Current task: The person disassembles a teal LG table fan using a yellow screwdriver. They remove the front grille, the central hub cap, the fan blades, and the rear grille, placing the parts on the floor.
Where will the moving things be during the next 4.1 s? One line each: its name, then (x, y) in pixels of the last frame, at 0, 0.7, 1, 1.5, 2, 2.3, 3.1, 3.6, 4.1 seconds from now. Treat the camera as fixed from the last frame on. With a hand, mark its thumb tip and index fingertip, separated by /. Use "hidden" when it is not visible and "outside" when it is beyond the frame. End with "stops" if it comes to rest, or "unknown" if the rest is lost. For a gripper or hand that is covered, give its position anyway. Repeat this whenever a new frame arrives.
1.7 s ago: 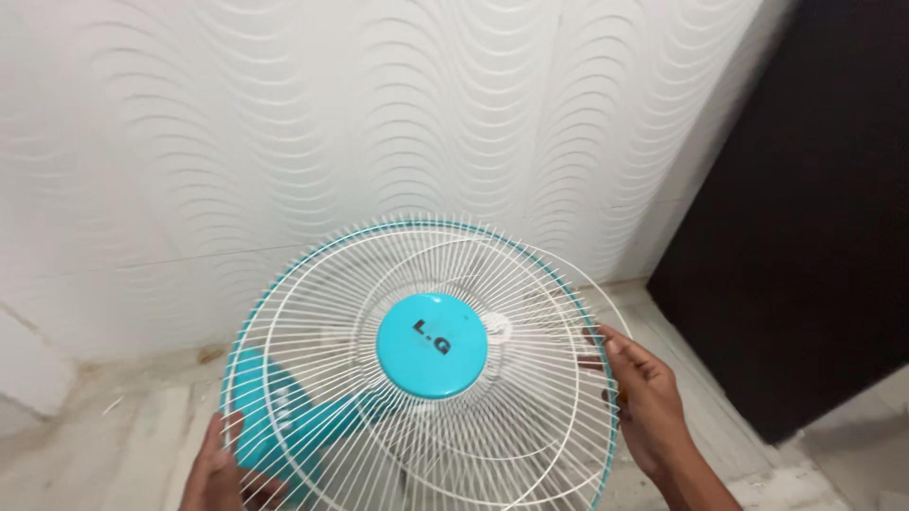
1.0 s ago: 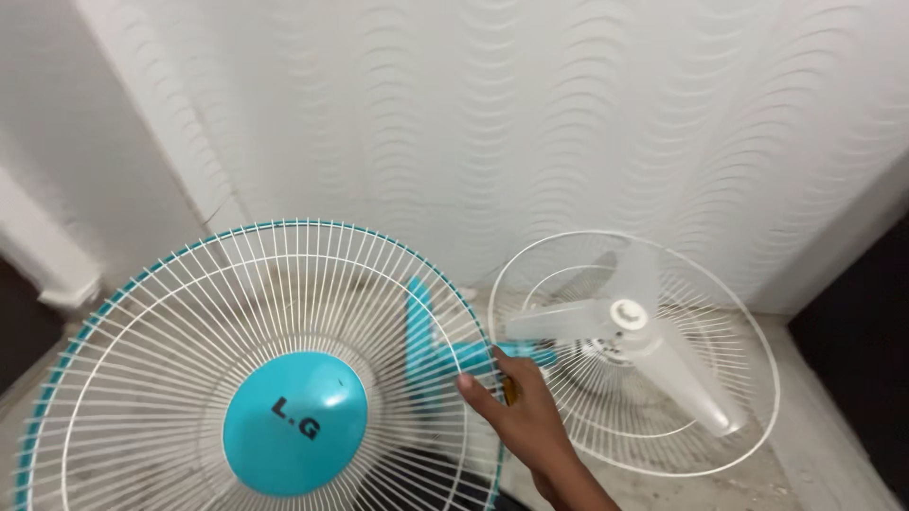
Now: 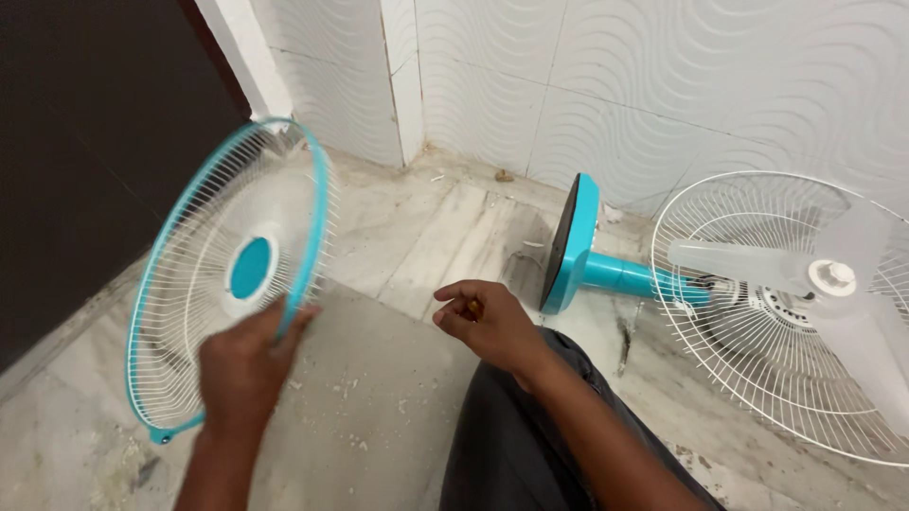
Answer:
white wire front grille with teal hub cap: (249, 273) (295, 319) (291, 317) (289, 329) (285, 329) (285, 329) (284, 325) (281, 319) (269, 315)
teal plastic rim ring: (227, 278) (290, 321) (288, 318) (290, 328) (265, 309) (278, 322) (297, 324) (297, 326) (287, 327)
yellow screwdriver: (473, 307) (430, 401) (435, 397) (405, 352) hidden hidden hidden hidden hidden
left hand: (311, 313)/(291, 295) (381, 406)/(357, 385) (205, 381)/(183, 375) (177, 421)/(165, 410) (109, 385)/(89, 387) (121, 419)/(106, 419) (170, 421)/(148, 412) (188, 431)/(159, 431) (275, 417)/(273, 416)
right hand: (436, 318)/(436, 303) (388, 344)/(404, 335) (392, 344)/(401, 350) (391, 360)/(406, 366) (377, 336)/(392, 357) (378, 349)/(401, 371) (381, 369)/(415, 326) (375, 376)/(381, 361) (364, 389)/(399, 338)

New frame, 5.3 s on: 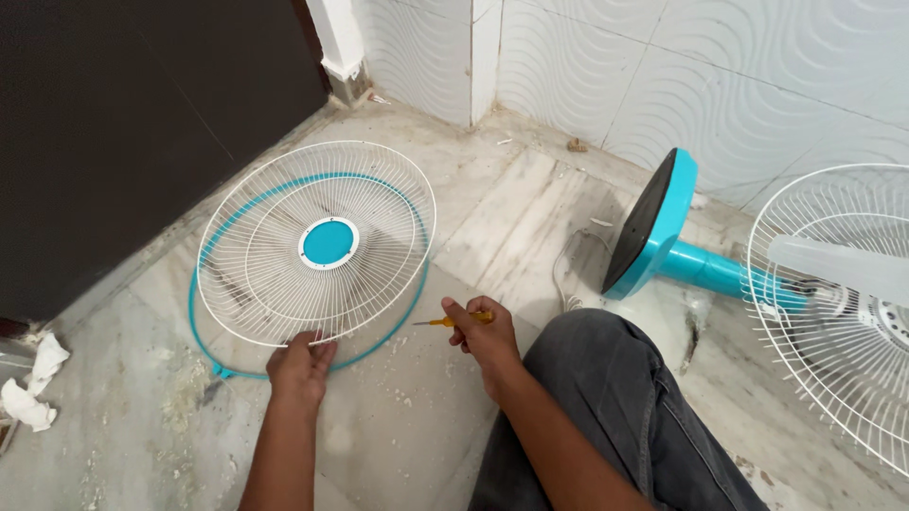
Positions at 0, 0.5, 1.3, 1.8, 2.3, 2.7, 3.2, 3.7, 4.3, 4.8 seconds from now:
white wire front grille with teal hub cap: (327, 243) (384, 213) (758, 290) outside (901, 486) outside (883, 483) (869, 484) (863, 486) (857, 489)
yellow screwdriver: (454, 321) (505, 300) outside outside outside outside outside outside (892, 446) (873, 442)
left hand: (314, 332)/(308, 329) (335, 340)/(308, 312) (539, 378)/(528, 317) (674, 497)/(631, 435) outside/(606, 439) outside/(823, 425) (791, 500)/(830, 413) (761, 481)/(817, 410) (760, 487)/(804, 428) (757, 490)/(798, 429)
right hand: (449, 302)/(466, 320) (497, 282)/(487, 254) outside outside outside outside (889, 430)/(899, 415) (883, 434)/(908, 428) (852, 441)/(873, 432) (835, 440)/(860, 435)

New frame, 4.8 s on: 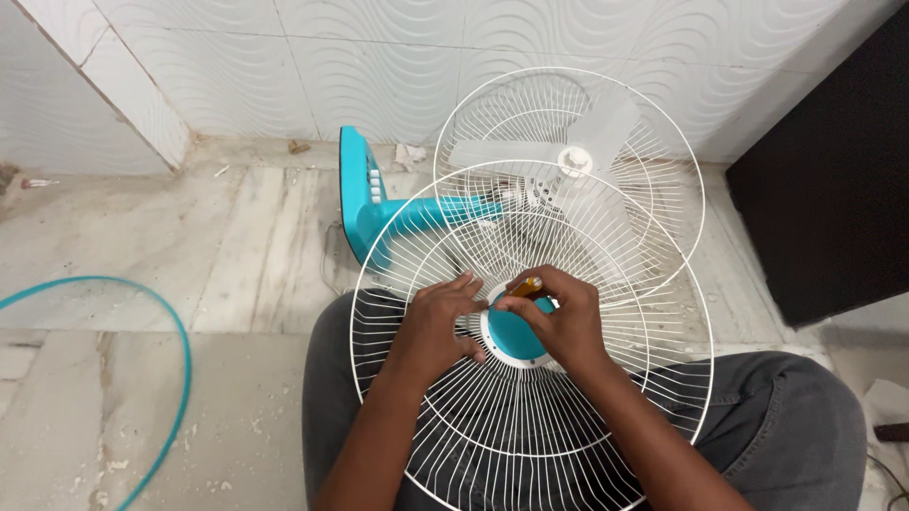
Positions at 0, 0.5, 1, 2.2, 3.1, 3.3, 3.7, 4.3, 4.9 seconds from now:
white wire front grille with teal hub cap: (521, 328) (520, 331) (522, 329) (520, 329) (527, 332) (533, 344) (547, 356) (569, 359) (544, 365)
yellow screwdriver: (520, 290) (511, 294) (513, 292) (507, 296) (524, 289) (543, 302) (568, 334) (575, 345) (542, 347)
left hand: (483, 366)/(489, 304) (482, 368)/(491, 308) (484, 366)/(490, 305) (482, 367)/(491, 304) (486, 363)/(493, 306) (491, 367)/(503, 312) (508, 392)/(515, 327) (532, 401)/(527, 330) (519, 411)/(495, 318)
right hand: (501, 302)/(513, 289) (492, 304)/(501, 290) (505, 298)/(502, 264) (517, 289)/(517, 266) (524, 281)/(537, 270) (534, 297)/(549, 287) (581, 327)/(592, 310) (579, 341)/(590, 324) (552, 342)/(564, 325)

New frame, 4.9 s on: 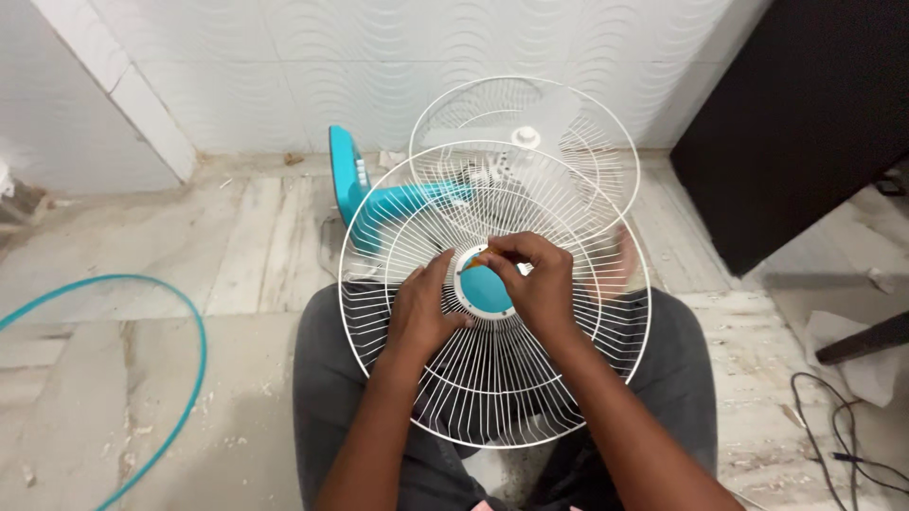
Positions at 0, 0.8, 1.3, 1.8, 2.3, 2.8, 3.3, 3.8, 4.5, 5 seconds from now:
yellow screwdriver: (480, 260) (480, 256) (478, 257) (480, 258) (480, 255) (484, 255) (482, 256) (482, 257) (512, 291) (517, 299)
left hand: (472, 324)/(449, 250) (474, 324)/(451, 249) (472, 323)/(456, 257) (476, 324)/(457, 256) (474, 325)/(458, 257) (475, 324)/(459, 259) (472, 326)/(459, 265) (472, 327)/(460, 266) (467, 277)/(460, 276) (465, 278)/(447, 269)
right hand: (487, 255)/(496, 241) (489, 251)/(488, 234) (481, 257)/(481, 237) (488, 254)/(475, 229) (485, 255)/(483, 224) (494, 252)/(486, 221) (492, 256)/(483, 221) (497, 254)/(486, 224) (526, 267)/(521, 254) (530, 270)/(530, 254)

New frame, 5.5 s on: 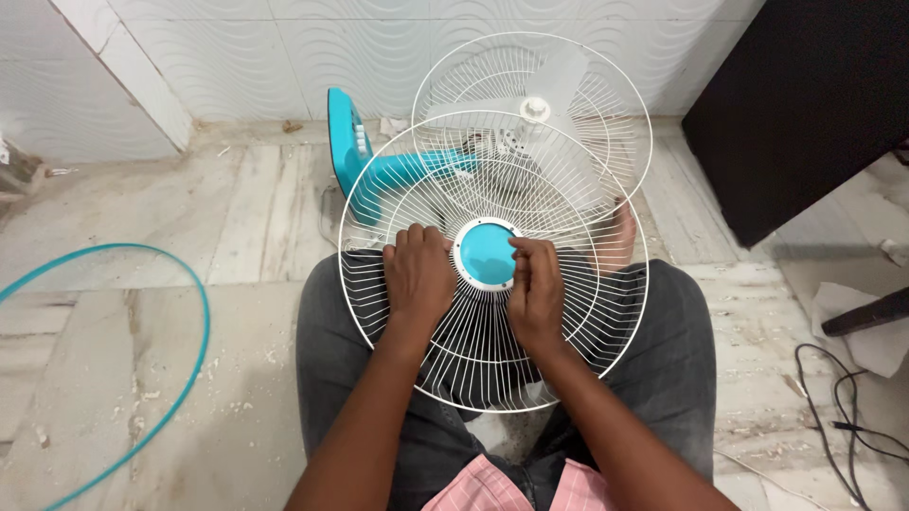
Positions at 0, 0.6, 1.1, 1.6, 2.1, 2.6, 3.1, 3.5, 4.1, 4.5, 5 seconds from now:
white wire front grille with teal hub cap: (489, 254) (477, 257) (370, 310) (338, 343) (317, 360) (333, 358) (342, 347) (327, 343) (323, 345) (323, 347) (342, 338)
yellow screwdriver: (516, 257) (627, 241) (544, 261) (519, 253) (465, 262) (336, 361) (310, 374) (292, 382) (291, 384) (296, 375) (387, 311)
left hand: (443, 244)/(439, 243) (416, 242)/(414, 242) (318, 308)/(313, 313) (267, 353)/(266, 358) (285, 362)/(280, 349) (211, 375)/(210, 369) (134, 429)/(131, 424) (181, 483)/(178, 478) (185, 484)/(179, 476) (97, 410)/(88, 403) (367, 422)/(299, 339)
right hand: (522, 257)/(514, 240) (614, 252)/(626, 243) (533, 257)/(532, 242) (497, 255)/(509, 240) (438, 273)/(437, 247) (296, 319)/(311, 361) (286, 397)/(264, 343) (270, 410)/(262, 390) (268, 413)/(265, 393) (276, 391)/(257, 369) (360, 321)/(367, 315)

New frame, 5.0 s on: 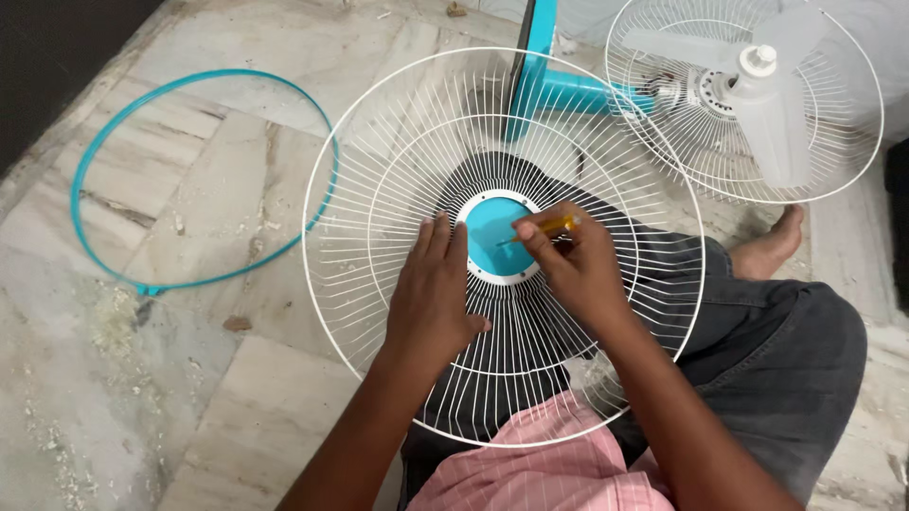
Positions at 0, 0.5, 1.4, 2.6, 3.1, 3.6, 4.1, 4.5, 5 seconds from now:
white wire front grille with teal hub cap: (500, 237) (496, 237) (497, 240) (495, 239) (498, 240) (496, 227) (498, 207) stops
yellow screwdriver: (547, 229) (562, 237) (557, 247) (551, 244) (524, 264) (538, 242) (542, 221) (547, 213) (555, 218)
left hand: (489, 324)/(457, 222) (477, 296)/(515, 261) (486, 325)/(518, 265) (504, 330)/(518, 264) (503, 340)/(514, 266) (493, 291)/(503, 245) (494, 268)/(513, 238) (489, 273)/(515, 237) (484, 268)/(499, 247)
right hand: (521, 228)/(521, 226) (534, 246)/(555, 239) (528, 264)/(544, 239) (524, 249)/(537, 210) (527, 264)/(505, 231) (552, 223)/(541, 198) (535, 203)/(542, 177) (552, 211)/(544, 180) (578, 218)/(556, 181)

